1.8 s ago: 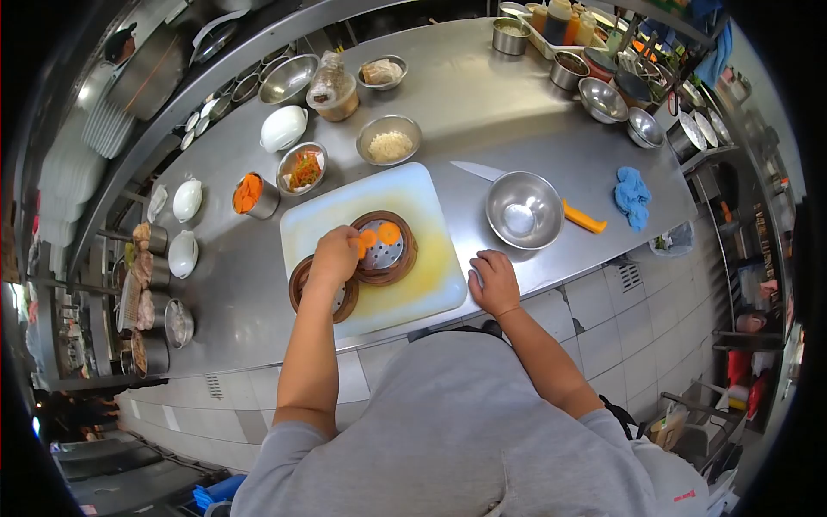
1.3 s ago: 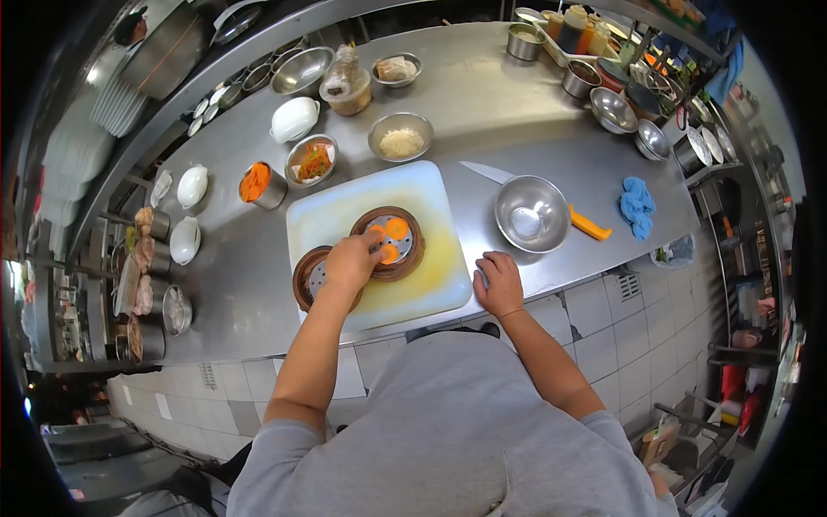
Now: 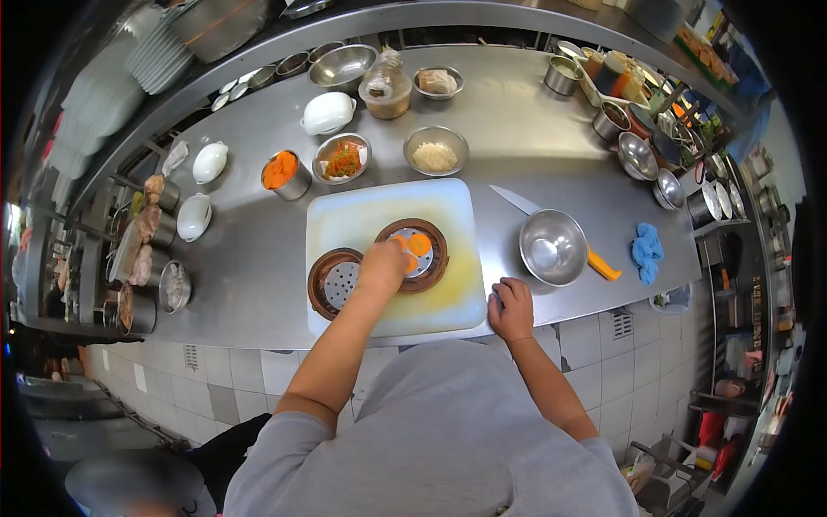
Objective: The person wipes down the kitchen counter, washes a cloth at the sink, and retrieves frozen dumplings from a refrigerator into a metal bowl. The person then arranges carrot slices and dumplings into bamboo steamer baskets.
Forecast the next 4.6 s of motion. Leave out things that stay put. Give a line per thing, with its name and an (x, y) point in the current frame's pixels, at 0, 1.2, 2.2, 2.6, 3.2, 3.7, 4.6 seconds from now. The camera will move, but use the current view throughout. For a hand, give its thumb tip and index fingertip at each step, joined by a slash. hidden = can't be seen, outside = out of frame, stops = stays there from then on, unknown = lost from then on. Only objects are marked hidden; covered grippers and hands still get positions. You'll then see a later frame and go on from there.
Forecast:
left hand: (406, 253)/(397, 252) (405, 256)/(407, 246) (285, 161)/(281, 161) (263, 152)/(262, 155) (259, 164)/(256, 161) (534, 253)/(517, 207) (608, 283)/(612, 253)
right hand: (494, 294)/(496, 285) (493, 294)/(495, 285) (493, 293)/(495, 284) (492, 290)/(493, 280) (498, 293)/(501, 283) (643, 256)/(657, 243) (673, 244)/(686, 231)

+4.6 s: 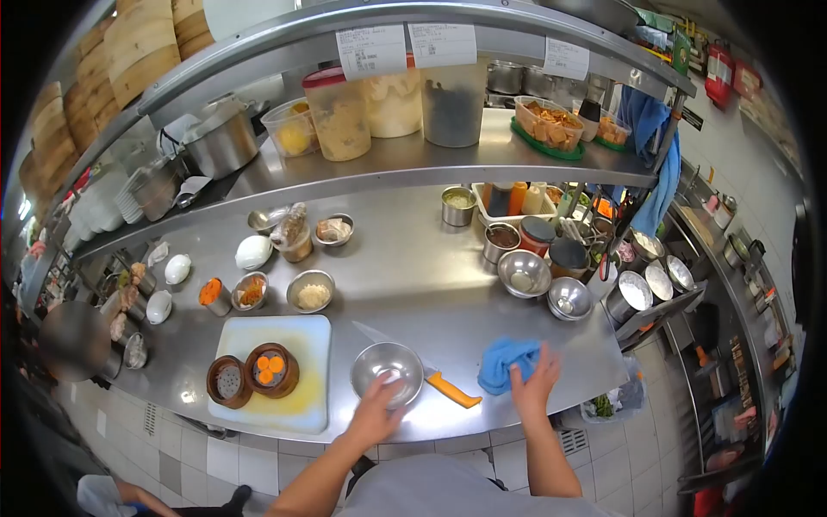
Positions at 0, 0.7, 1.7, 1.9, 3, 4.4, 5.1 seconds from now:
steel mixing bowl: (386, 375) (373, 382) (248, 358) (213, 370) (116, 424) (72, 394) (53, 408)
left hand: (403, 407)/(403, 379) (308, 468)/(299, 454) (248, 488)/(249, 490) (243, 485)/(246, 486) (162, 515)/outside (95, 457)/(97, 459) unknown
right hand: (523, 362)/(541, 345) (381, 415)/(387, 400) (233, 382)/(229, 377) (197, 388)/(194, 383) (102, 416)/(101, 412) (61, 387)/(61, 384) unknown

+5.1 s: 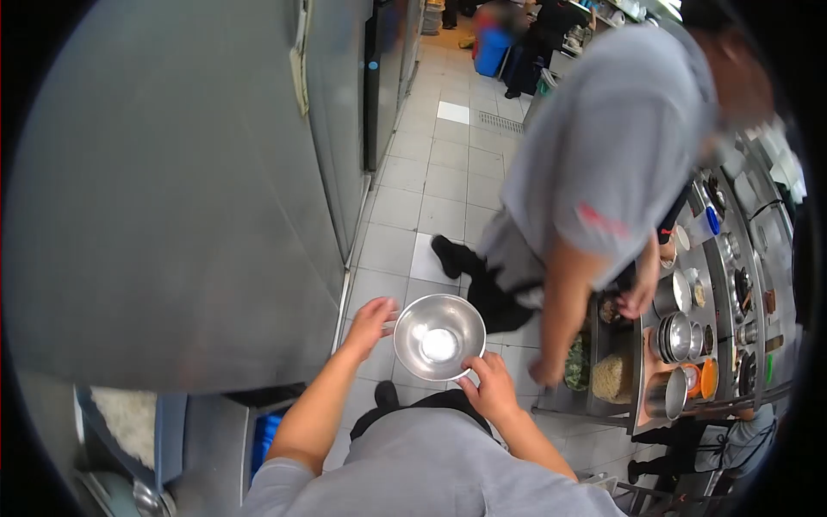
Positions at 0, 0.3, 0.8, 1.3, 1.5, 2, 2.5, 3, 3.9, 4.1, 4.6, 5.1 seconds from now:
steel mixing bowl: (439, 337) (485, 266) (501, 145) (480, 77) (489, 69) (495, 63) (475, 59) (466, 65) (466, 39) (463, 40) (460, 46) (460, 48)
grey freezer door: (336, 129) (336, 129) (336, 129) (336, 129) (336, 129) (305, 72) (398, 137) (479, 123) hidden hidden hidden hidden
left hand: (390, 302)/(393, 303) (472, 232)/(469, 231) (430, 136)/(425, 138) outside outside outside (540, 52)/(530, 48) (576, 50)/(591, 51) (279, 30)/(251, 32) (297, 28)/(280, 19) (285, 31)/(266, 28) (285, 28)/(266, 26)
right hand: (459, 379)/(467, 365) (492, 303)/(500, 294) (511, 167)/(516, 159) (490, 90)/(493, 85) (498, 80)/(500, 77) (508, 72)/(506, 67) (491, 65)/(487, 60) (482, 68)/(477, 63) (484, 48)/(481, 43) (482, 48)/(479, 44) (480, 53)/(475, 48) (480, 55)/(474, 50)

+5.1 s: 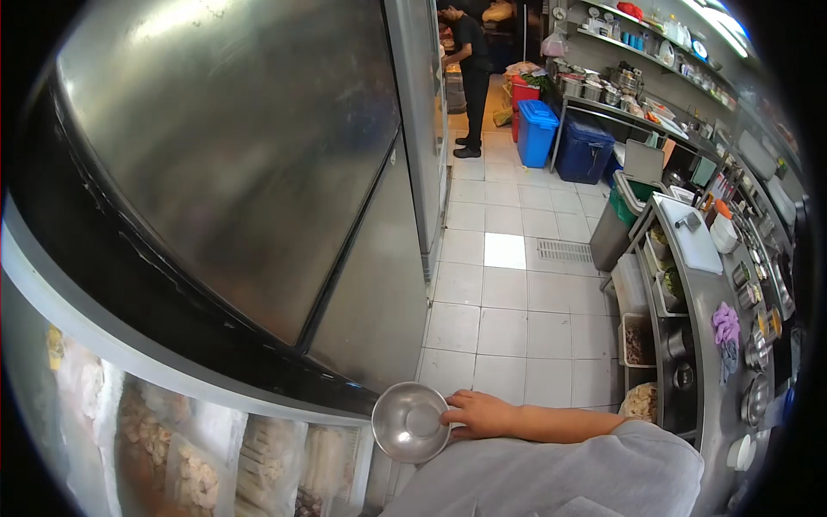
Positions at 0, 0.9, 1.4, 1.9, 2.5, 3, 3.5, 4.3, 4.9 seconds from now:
steel mixing bowl: (411, 421) (374, 458) (330, 471) (332, 467) (339, 499) (338, 492) (332, 472) (335, 457) (337, 465)
handful of frozen dumplings: hidden (139, 480) (324, 475) (331, 470) (340, 488) (346, 500) (339, 481) (341, 467) (345, 474)
left hand: (141, 446)/(126, 441) (113, 458)/(115, 454) (322, 494)/(302, 451) (145, 458)/(125, 451) (156, 458)/(125, 446) (161, 463)/(128, 430) (172, 467)/(131, 428) (153, 456)/(121, 421) (166, 462)/(134, 439)
right hand: (454, 432)/(444, 419) (427, 455)/(411, 447) (388, 470)/(368, 464) (392, 467)/(373, 461) (397, 487)/(378, 482) (391, 482)/(372, 477) (386, 469)/(369, 461) (388, 458)/(371, 450) (389, 462)/(371, 455)

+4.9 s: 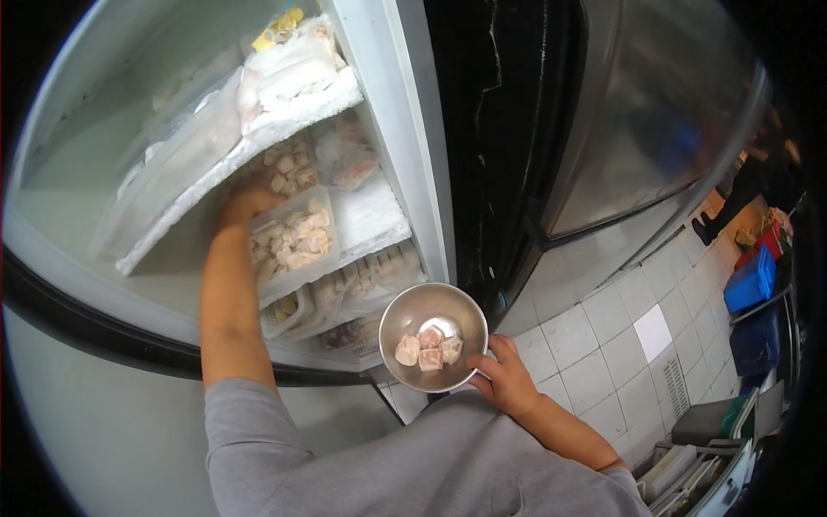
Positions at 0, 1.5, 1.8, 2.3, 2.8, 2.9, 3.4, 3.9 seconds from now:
steel mixing bowl: (433, 337) (435, 337) (449, 328) (445, 327) (453, 322) (449, 331) (453, 336) (437, 345)
handful of frozen dumplings: (429, 349) (431, 351) (431, 347) (431, 341) (439, 359) (441, 364) (440, 372) (438, 380)
handful of frozen dumplings: hidden (372, 289) (465, 339) (459, 319) (479, 329) (474, 335) (471, 339) (464, 348)
left hand: (286, 201)/(275, 164) (346, 296)/(401, 242) (460, 357)/(464, 309) (183, 52)/(177, 47) (469, 358)/(485, 309) (467, 360)/(480, 317) (468, 364)/(478, 331) (459, 368)/(474, 337)
right hand: (466, 377)/(466, 360) (470, 383)/(470, 364) (477, 373)/(478, 358) (478, 373)/(483, 358) (480, 366)/(485, 354) (479, 373)/(481, 360) (479, 378)/(483, 365) (470, 381)/(470, 370)

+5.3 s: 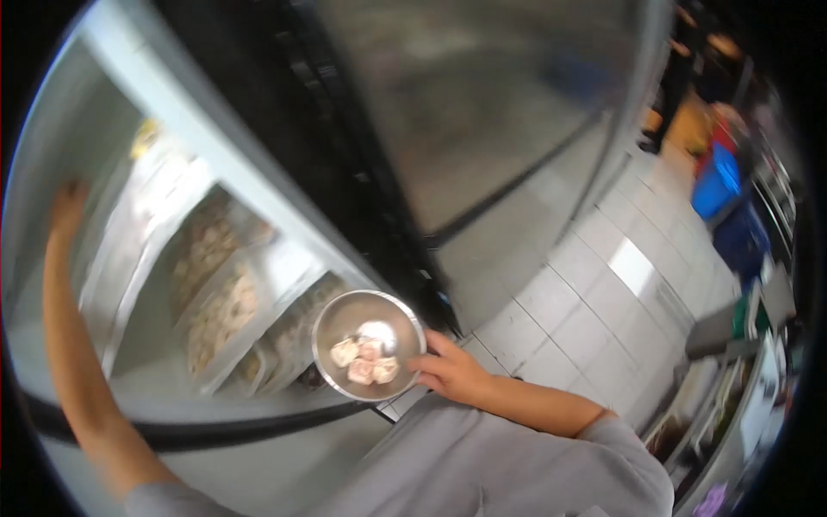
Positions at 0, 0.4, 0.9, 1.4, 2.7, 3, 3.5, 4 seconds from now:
steel mixing bowl: (368, 345) (370, 345) (370, 346) (373, 344) (406, 455) (388, 480) (330, 469) (271, 496)
grey freezer door: (233, 472) (233, 472) (233, 472) (233, 472) (194, 340) (210, 299) (263, 271) (268, 291)
handful of frozen dumplings: (364, 361) (368, 358) (370, 361) (370, 362) (413, 457) (397, 481) (335, 472) (276, 497)
left hand: (82, 181)/(76, 177) (89, 208)/(90, 200) (68, 195)/(64, 186) (189, 400)/(202, 388) (411, 482)/(419, 478) (397, 501)/(408, 499) (331, 490)/(345, 489) (276, 512)/(288, 510)
right hand: (418, 375)/(410, 360) (416, 380)/(404, 365) (415, 382)/(407, 367) (421, 366)/(410, 353) (377, 420)/(375, 413) (336, 440)/(322, 439) (343, 332)/(348, 320) (295, 376)/(297, 365)

